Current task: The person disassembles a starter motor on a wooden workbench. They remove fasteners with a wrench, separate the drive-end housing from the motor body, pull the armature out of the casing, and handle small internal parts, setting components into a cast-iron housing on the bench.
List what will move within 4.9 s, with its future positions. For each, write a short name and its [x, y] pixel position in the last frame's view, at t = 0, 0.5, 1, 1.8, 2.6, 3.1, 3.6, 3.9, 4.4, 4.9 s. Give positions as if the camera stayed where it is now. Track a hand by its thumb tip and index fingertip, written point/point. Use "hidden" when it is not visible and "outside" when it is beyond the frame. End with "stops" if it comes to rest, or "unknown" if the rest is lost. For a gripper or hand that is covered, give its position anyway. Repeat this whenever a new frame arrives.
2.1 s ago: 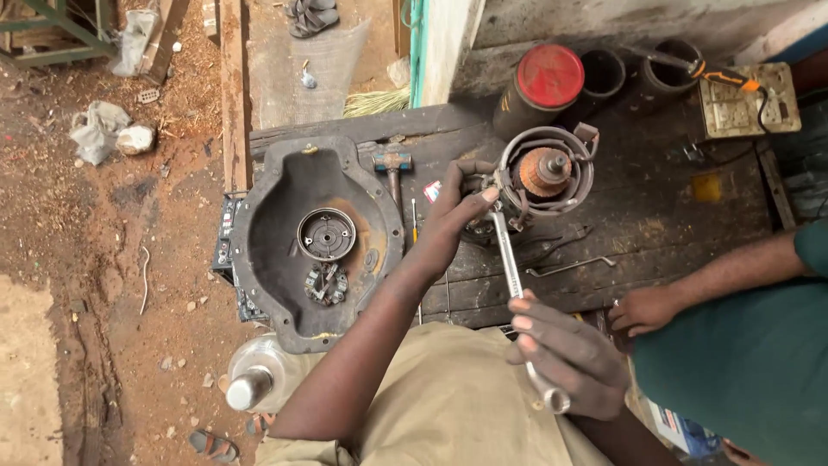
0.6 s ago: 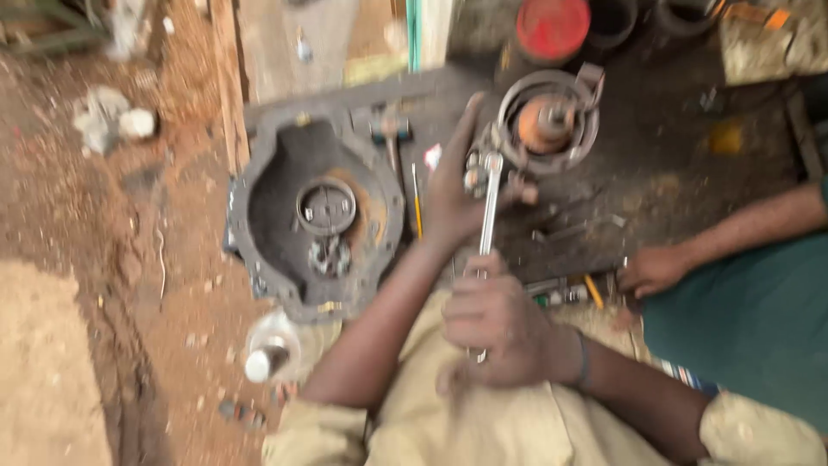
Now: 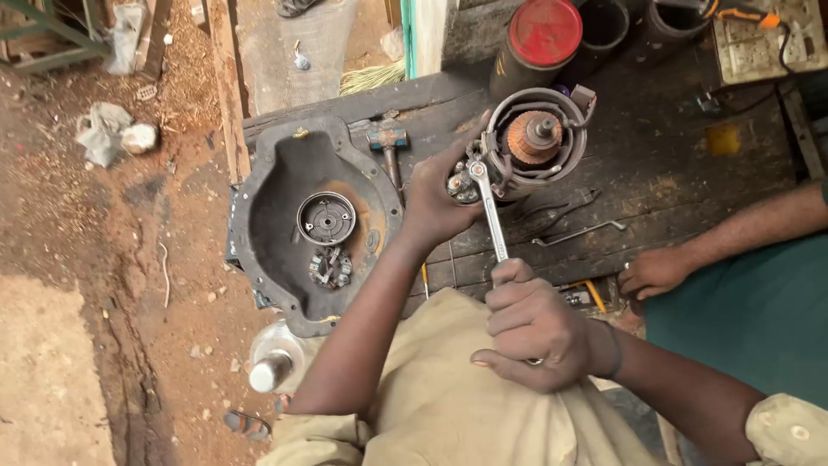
long offset ring wrench: [501, 252] [569, 188] [575, 208] [520, 255] [594, 168] [565, 224] [413, 244] [402, 227] [393, 217] [436, 258]
starter motor armature and drive housing with solenoid: [527, 145] [525, 145] [532, 141] [531, 138] [523, 144] [520, 145] [515, 133] [524, 130] [533, 137] [524, 135]
cylindrical motor casing with field coils: [534, 138] [534, 137] [539, 134] [540, 127] [532, 133] [531, 134] [524, 122] [533, 120] [540, 129] [533, 127]
left hand: [503, 189]/[487, 112] [500, 202]/[468, 106] [472, 161]/[481, 147] [473, 154]/[481, 145] [486, 184]/[477, 153] [483, 179]/[486, 146] [468, 163]/[460, 149] [477, 169]/[479, 149] [489, 181]/[487, 162] [485, 179]/[485, 160]
right hand: [478, 355]/[538, 350] [730, 172]/[659, 226] [729, 223]/[656, 256] [505, 385]/[523, 327] [724, 132]/[659, 171] [615, 235]/[590, 241] [382, 322]/[402, 303] [367, 288]/[369, 276] [353, 268]/[350, 256] [414, 333]/[411, 323]

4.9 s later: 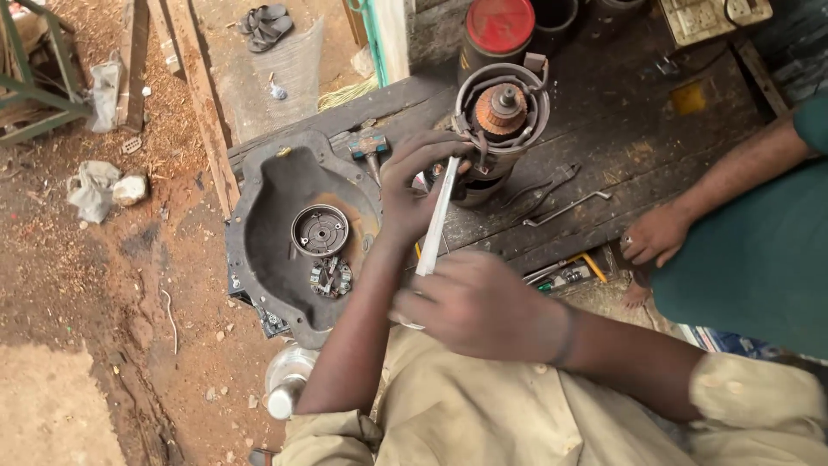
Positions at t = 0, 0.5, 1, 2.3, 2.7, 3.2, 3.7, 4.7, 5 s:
long offset ring wrench: [432, 239] [550, 136] [548, 148] [417, 240] [420, 242] [479, 242] [559, 166] [547, 160] [615, 158]
starter motor armature and drive housing with solenoid: [495, 119] [493, 116] [489, 116] [489, 125] [492, 134] [479, 126] stops
cylindrical motor casing with field coils: [502, 110] [497, 108] [494, 106] [497, 120] [504, 129] [497, 113] [495, 116] stops
left hand: [467, 165]/[464, 146] [455, 157]/[455, 134] [455, 152]/[453, 139] [454, 174]/[447, 157] [463, 188]/[467, 161] [452, 167]/[463, 145] [459, 158]/[453, 133] [460, 163]/[460, 144] [457, 166]/[446, 135]
right hand: [421, 313]/[417, 304] [615, 131]/[624, 144] [616, 141]/[619, 151] [400, 316]/[404, 302] [395, 318]/[398, 305] [484, 325]/[479, 303] [634, 167]/[626, 171] [618, 164]/[613, 163] [683, 167]/[692, 183]

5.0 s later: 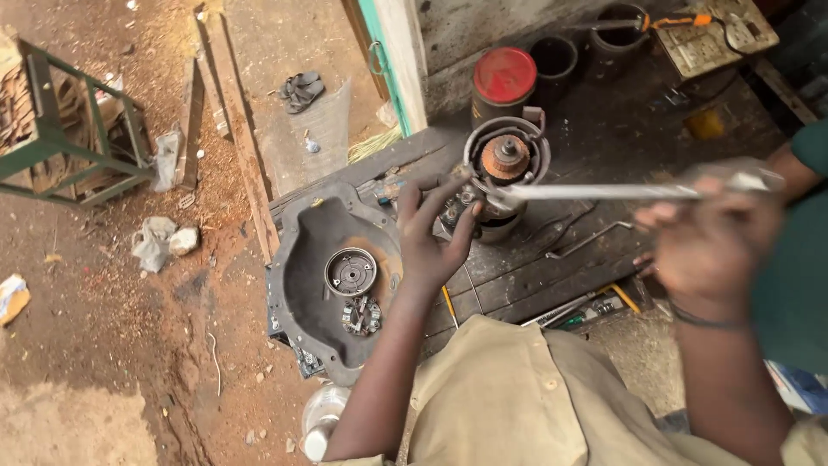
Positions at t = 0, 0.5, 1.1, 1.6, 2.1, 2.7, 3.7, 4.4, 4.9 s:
long offset ring wrench: [621, 192] [601, 257] [529, 261] [521, 263] stops
left hand: [475, 205]/[463, 178] [483, 198]/[477, 184] [485, 197]/[473, 173] [488, 200]/[471, 181] [482, 200]/[474, 185] [478, 195]/[466, 185] [359, 325]/[351, 315] [365, 320]/[356, 310] [368, 315]/[361, 307]
right hand: [692, 196]/[703, 211] [648, 246]/[648, 246] [569, 263]/[557, 275] [566, 266]/[554, 278] [568, 266]/[554, 278] [562, 276]/[550, 288] [470, 215]/[475, 200] [472, 197]/[486, 191] [377, 300]/[388, 288]

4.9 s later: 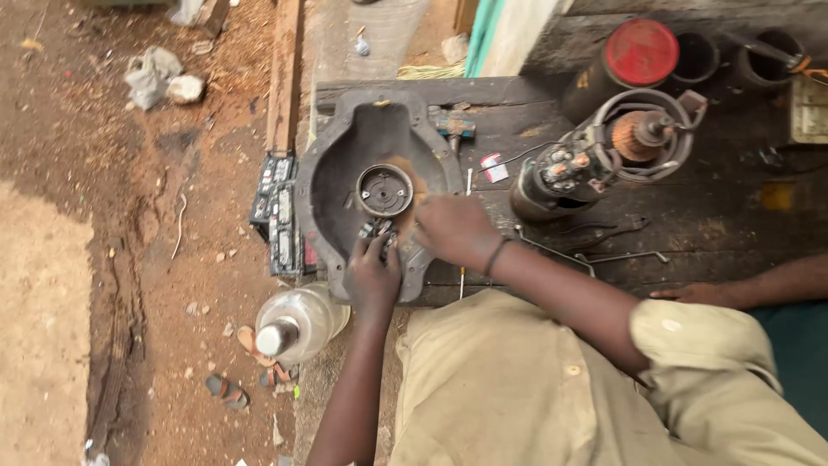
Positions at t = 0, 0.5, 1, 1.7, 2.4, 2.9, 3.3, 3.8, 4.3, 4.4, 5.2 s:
starter motor armature and drive housing with solenoid: [615, 150] [615, 150] [615, 150] [615, 150] [615, 150] [615, 150] [606, 130] [617, 145] [609, 156] [621, 157] [583, 169]
cylindrical motor casing with field coils: [639, 137] [639, 137] [639, 137] [639, 137] [639, 137] [632, 118] [614, 125] [622, 146] [608, 159] [619, 160] [576, 160]
left hand: [392, 246]/[387, 235] [500, 191]/[491, 162] [587, 159]/[581, 129] [583, 163]/[588, 134] [576, 154]/[556, 105] [568, 89]/[566, 99] [646, 182]/[589, 59] [603, 165]/[594, 31] [668, 206]/[592, 136] [673, 190]/[592, 130] [553, 132]/[569, 100]
right hand: [416, 233]/[429, 225] [685, 104]/[686, 118] [636, 244]/[630, 248] [615, 182]/[632, 163] [585, 152]/[599, 145] [697, 93]/[690, 48] [676, 87]/[614, 84] [696, 147]/[658, 125] [608, 193]/[628, 193] [594, 221]/[623, 211] [668, 137]/[638, 119]

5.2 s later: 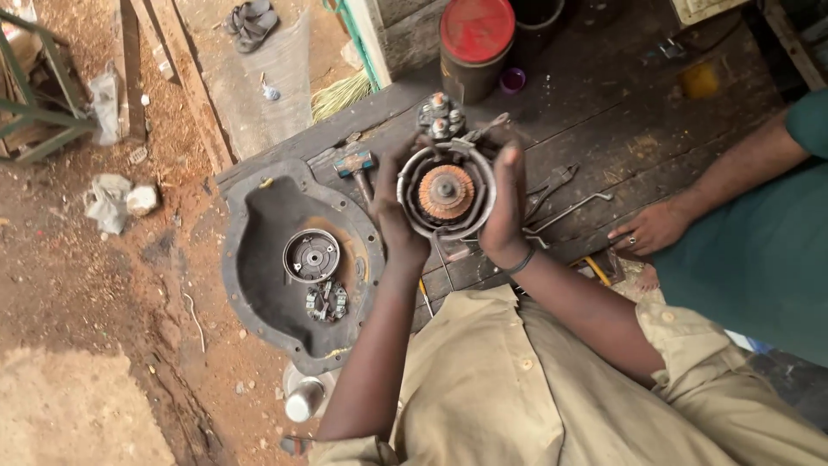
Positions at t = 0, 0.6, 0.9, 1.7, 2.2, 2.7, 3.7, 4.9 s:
starter motor armature and drive housing with solenoid: [446, 189] [446, 189] [446, 189] [446, 189] [446, 189] [446, 189] [462, 186] [387, 102]
cylindrical motor casing with field coils: [446, 192] [464, 179] [435, 180] [325, 287] [350, 277] [340, 281] [346, 276] [346, 276]
left hand: [375, 208]/[412, 136] [361, 210]/[419, 119] [283, 209]/[362, 89] [256, 331]/[282, 272] [294, 313]/[300, 268] [311, 276]/[301, 263] [498, 216]/[425, 185] [382, 187]/[283, 99]
right hand: [519, 149]/[492, 130] [549, 118]/[505, 142] [539, 99]/[475, 120] [337, 246]/[325, 253] [374, 234]/[362, 238] [390, 293]/[382, 282] [458, 165]/[435, 129] [425, 64]/[471, 7]

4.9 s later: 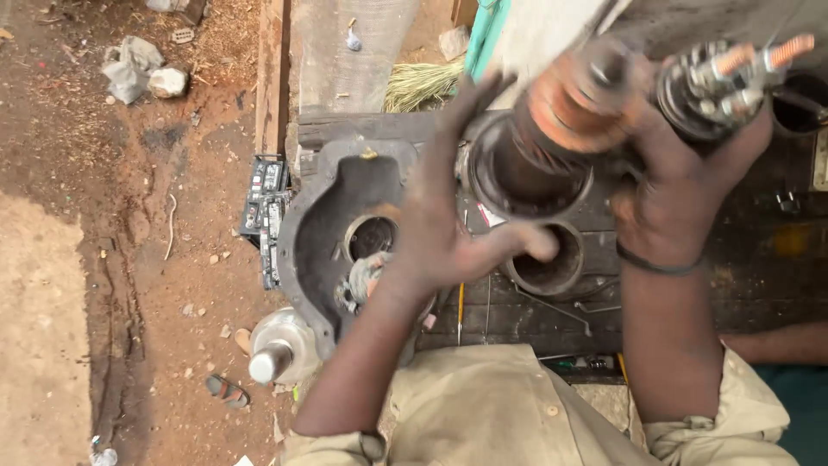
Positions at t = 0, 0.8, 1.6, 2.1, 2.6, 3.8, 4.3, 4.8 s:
long offset ring wrench: [556, 307] [556, 307] [556, 307] [556, 307] [556, 307] [556, 307] [593, 281] [557, 269]
starter motor armature and drive housing with solenoid: [569, 129] outside [373, 51] [405, 78] [541, 220] [571, 243] [595, 230] [595, 234]
left hand: [552, 236]/[478, 85] [358, 35]/outside [383, 104]/[347, 65] [423, 171]/[360, 108] [509, 249]/[450, 194] [520, 255]/[546, 191] [545, 262]/[528, 201] [540, 262]/[556, 180]

